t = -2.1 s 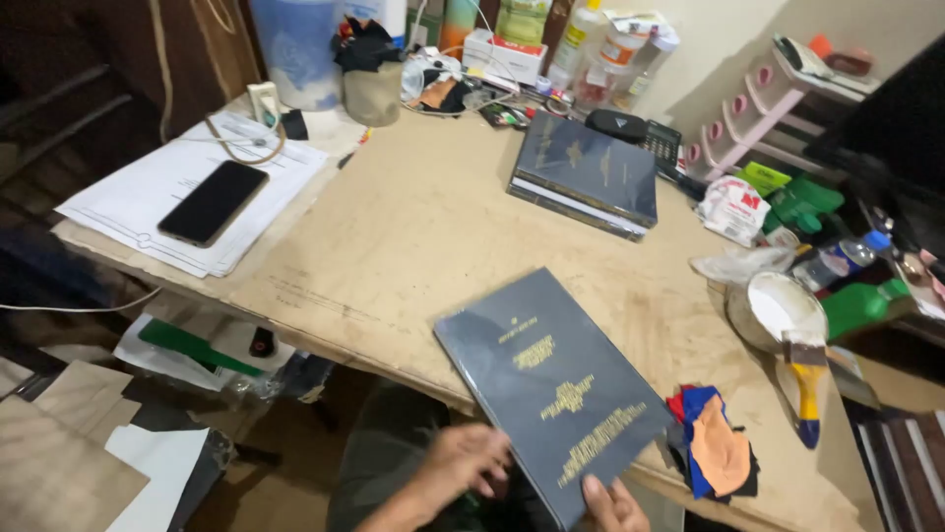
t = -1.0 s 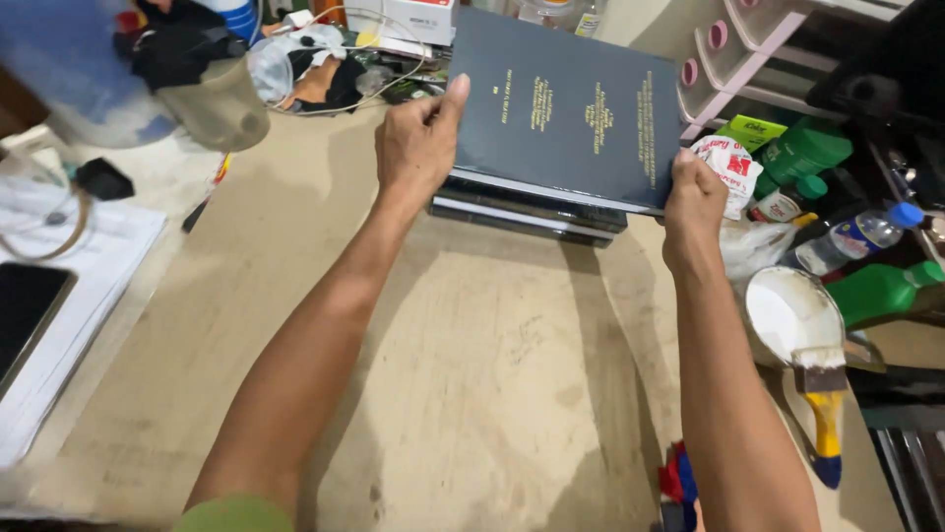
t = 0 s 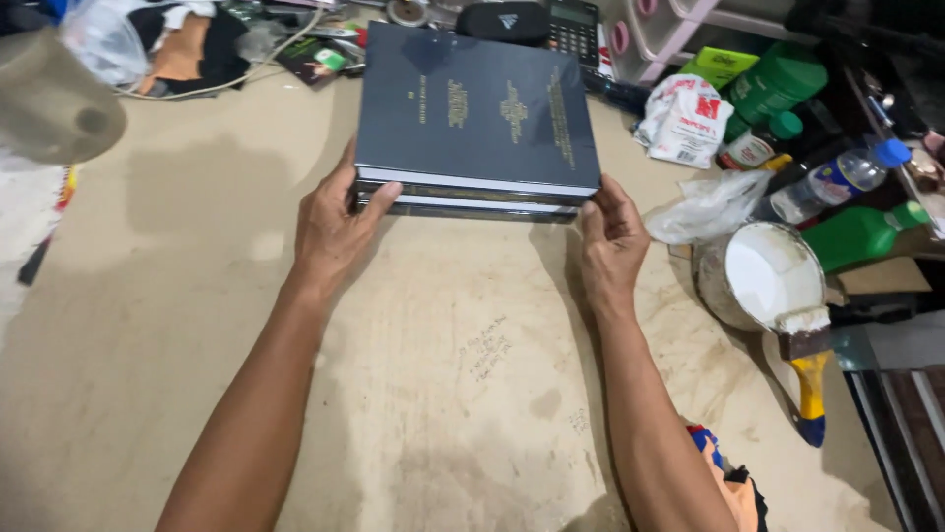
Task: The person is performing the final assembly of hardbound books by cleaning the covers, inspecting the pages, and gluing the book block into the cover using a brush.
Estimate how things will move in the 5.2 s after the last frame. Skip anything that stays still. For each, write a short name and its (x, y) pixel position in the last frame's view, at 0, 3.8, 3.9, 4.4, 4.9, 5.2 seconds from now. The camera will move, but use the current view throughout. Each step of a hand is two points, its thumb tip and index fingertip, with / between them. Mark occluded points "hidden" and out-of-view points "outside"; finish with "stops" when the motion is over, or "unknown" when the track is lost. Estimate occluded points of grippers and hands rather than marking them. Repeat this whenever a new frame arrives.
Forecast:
navy hardbound book with gold lettering: (477, 112) (495, 139) stops
left hand: (399, 183)/(359, 137) outside/(459, 526) outside/(518, 530) outside/(354, 481) outside/(142, 511) outside/(168, 509)
right hand: (588, 206)/(606, 176) outside outside outside outside outside

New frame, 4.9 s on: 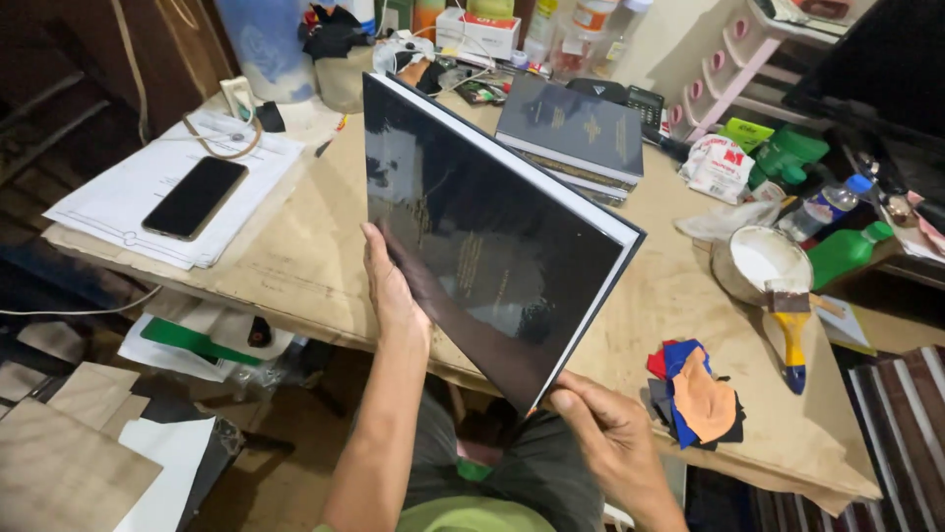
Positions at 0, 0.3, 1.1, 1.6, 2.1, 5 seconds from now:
navy hardbound book with gold lettering: (484, 244) (493, 249) (489, 265) (530, 274) (539, 292) (564, 400)
left hand: (365, 226)/(376, 228) (374, 231)/(384, 236) (376, 242)/(386, 246) (390, 248)/(390, 251) (399, 248)/(396, 257) (469, 319)/(485, 304)
right hand: (558, 395)/(543, 371) (552, 393)/(545, 394) (526, 391)/(538, 366) (662, 305)/(668, 281) (804, 354)/(696, 309) unknown

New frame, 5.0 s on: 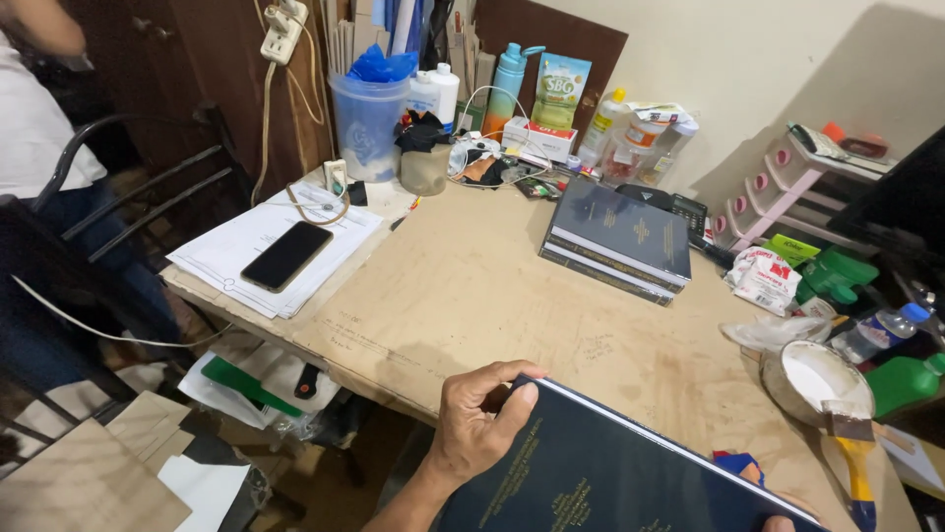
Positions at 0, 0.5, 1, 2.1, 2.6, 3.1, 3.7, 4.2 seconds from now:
navy hardbound book with gold lettering: (620, 480) (610, 475) (596, 478) (572, 455) (580, 457) (569, 447) stops
black cloth: (421, 132) (421, 132) (421, 132) (424, 124) (444, 200) (474, 314) (519, 349) (516, 368)
left hand: (533, 389)/(547, 377) (495, 363)/(543, 370) (523, 379)/(526, 349) (432, 123)/(423, 113) unknown

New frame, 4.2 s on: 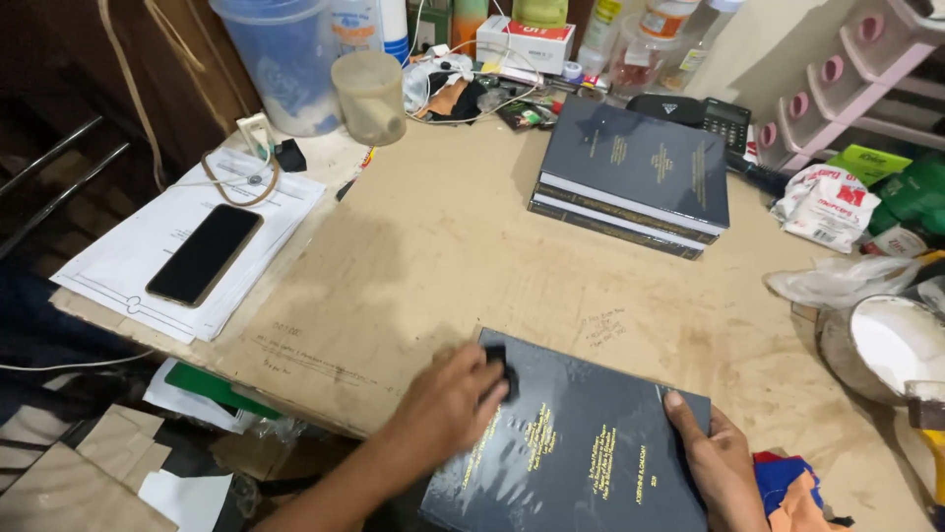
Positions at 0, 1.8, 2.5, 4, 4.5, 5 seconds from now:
navy hardbound book with gold lettering: (573, 446) (594, 447) (578, 433) (582, 424) (565, 427) (546, 423)
orange, blue, red and black rag: (793, 495) (793, 495) (793, 495) (793, 495) (793, 495) (773, 475)
black cloth: (499, 369) (351, 46) (440, 94) (452, 159) (354, 43) (354, 43)
left hand: (501, 386)/(497, 367) (364, 76)/(362, 27) (426, 121)/(418, 132) (430, 164)/(450, 153) (427, 129)/(411, 113) outside
right hand: (673, 394)/(665, 410) (710, 429)/(696, 428) (691, 413)/(687, 411) (687, 412)/(685, 411) (707, 419)/(702, 429) (663, 394)/(685, 402)

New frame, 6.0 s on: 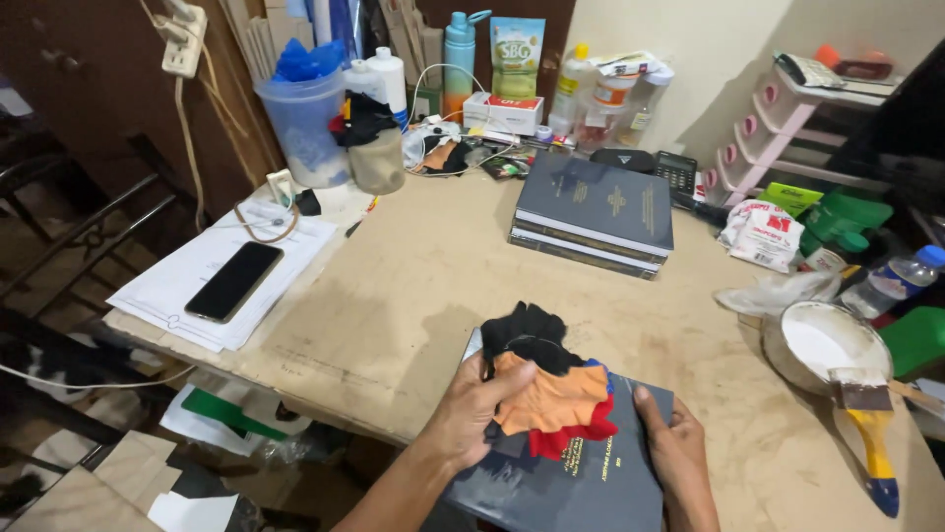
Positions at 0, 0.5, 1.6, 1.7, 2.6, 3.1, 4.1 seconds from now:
navy hardbound book with gold lettering: (569, 458) (559, 452) (548, 440) (545, 437) (596, 453) (521, 397) (585, 502)
orange, blue, red and black rag: (549, 384) (535, 400) (446, 336) (416, 337) (389, 343) stops
left hand: (527, 363)/(532, 348) (562, 460)/(573, 414) (432, 365)/(448, 355) (415, 375)/(424, 334) (475, 413)/(446, 334) (425, 341)/(400, 308) (474, 425)/(467, 344)
right hand: (638, 388)/(631, 396) (635, 390)/(630, 407) (639, 389)/(639, 401) (643, 389)/(642, 401) (757, 461)/(754, 468) (675, 472)/(655, 527) (780, 522)/(763, 476)

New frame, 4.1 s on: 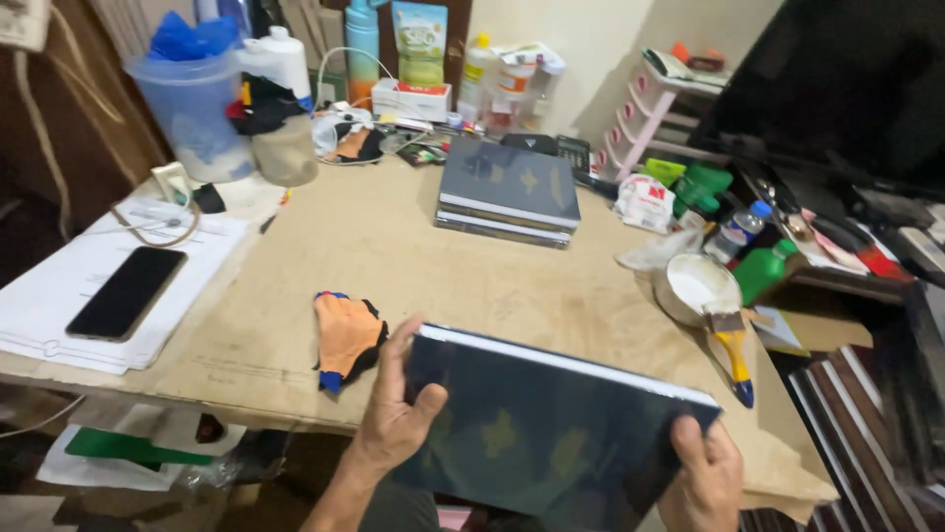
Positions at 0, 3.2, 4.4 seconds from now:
navy hardbound book with gold lettering: (539, 440) (507, 309) (493, 290)
left hand: (435, 391)/(416, 321) (353, 275)/(369, 258) (353, 279)/(376, 266)
right hand: (685, 421)/(670, 391) (615, 450)/(621, 452) (554, 445)/(531, 433)

